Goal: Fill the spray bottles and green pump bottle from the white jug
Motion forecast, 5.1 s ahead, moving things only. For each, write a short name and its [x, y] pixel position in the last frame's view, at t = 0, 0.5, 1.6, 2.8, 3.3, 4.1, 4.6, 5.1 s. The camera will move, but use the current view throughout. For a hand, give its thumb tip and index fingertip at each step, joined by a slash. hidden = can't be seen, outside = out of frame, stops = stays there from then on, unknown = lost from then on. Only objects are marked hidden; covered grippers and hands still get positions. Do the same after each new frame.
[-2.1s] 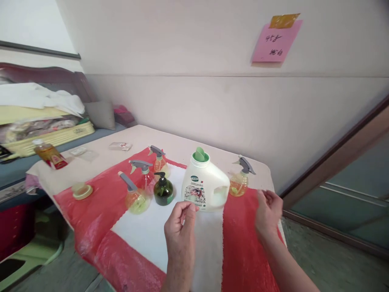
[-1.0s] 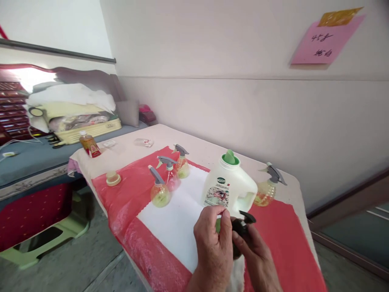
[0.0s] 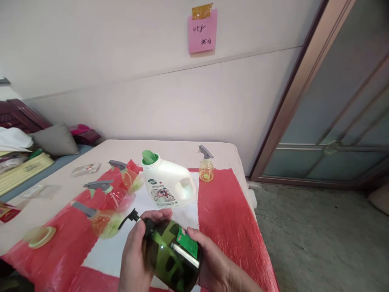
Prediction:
dark green pump bottle: [174, 255] [169, 243] [171, 259] [167, 242] stops
black pump head with white tube: [132, 217] [125, 220] [137, 218] [72, 244] [71, 243] [84, 239] stops
white jug with green spout: [168, 182] [168, 182] [168, 182] [168, 182] [178, 185] [215, 204] [211, 206] [208, 209]
left hand: [142, 219]/[156, 216] [141, 213]/[147, 221] [152, 214]/[155, 222] [87, 229]/[96, 229] [88, 227]/[96, 229] [98, 225]/[104, 228] [101, 222]/[107, 226] [100, 222]/[106, 226]
right hand: [187, 229]/[167, 238] [172, 270]/[178, 222] outside/[174, 228] [176, 202]/[182, 188] [180, 177]/[188, 163] [202, 228]/[200, 180] [191, 228]/[191, 183] [187, 230]/[187, 186]

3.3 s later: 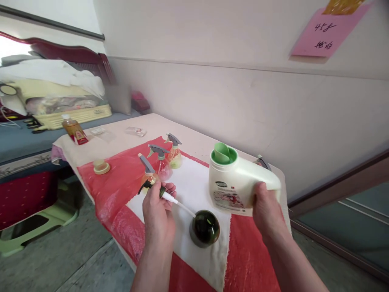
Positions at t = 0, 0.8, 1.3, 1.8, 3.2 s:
black pump head with white tube: [151, 187] [160, 188] [162, 188] stops
white jug with green spout: [239, 185] [309, 229] [307, 229] [305, 230] [304, 232]
left hand: [161, 180]/[164, 185] [169, 183]/[171, 188] [171, 182]/[172, 187] stops
right hand: [256, 179]/[256, 169] [280, 243]/[296, 195] [270, 236]/[284, 193] [269, 237]/[279, 194] [271, 236]/[279, 206]

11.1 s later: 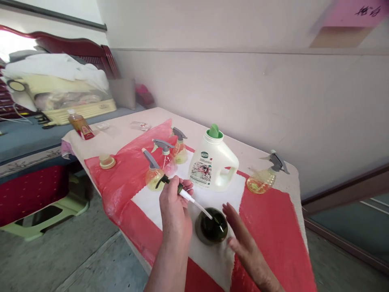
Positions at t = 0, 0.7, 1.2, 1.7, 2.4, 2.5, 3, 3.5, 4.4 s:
dark green pump bottle: [212, 226] [239, 230] [267, 239] [255, 229] [259, 228] [256, 231] [260, 235] [264, 236] [280, 239]
black pump head with white tube: [168, 181] [220, 187] [250, 198] [232, 192] [240, 195] [244, 195] [245, 196] [244, 197] [258, 200]
left hand: [176, 176]/[180, 182] [210, 182]/[214, 189] [230, 192]/[231, 200] [217, 184]/[216, 192] [220, 185]/[219, 193] [222, 186]/[221, 194] [223, 188]/[221, 196] [223, 188]/[222, 196] [242, 198]/[236, 193]
right hand: [227, 232]/[227, 204] [232, 246]/[242, 215] [251, 250]/[254, 217] [266, 235]/[245, 214] [266, 243]/[243, 207] [266, 230]/[232, 214] [269, 226]/[236, 214] [274, 234]/[241, 212] [275, 246]/[252, 214]

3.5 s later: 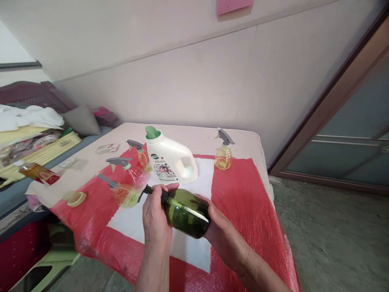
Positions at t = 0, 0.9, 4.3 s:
dark green pump bottle: [187, 213] [191, 212] [243, 162]
black pump head with white tube: [148, 190] [150, 190] [249, 145]
gray and peach spray head: [108, 181] [108, 181] [173, 188]
left hand: [160, 184]/[166, 191] [174, 187]/[177, 183] [177, 205]/[186, 199]
right hand: [208, 206]/[193, 196] [208, 216]/[198, 195] [173, 216]/[179, 198]

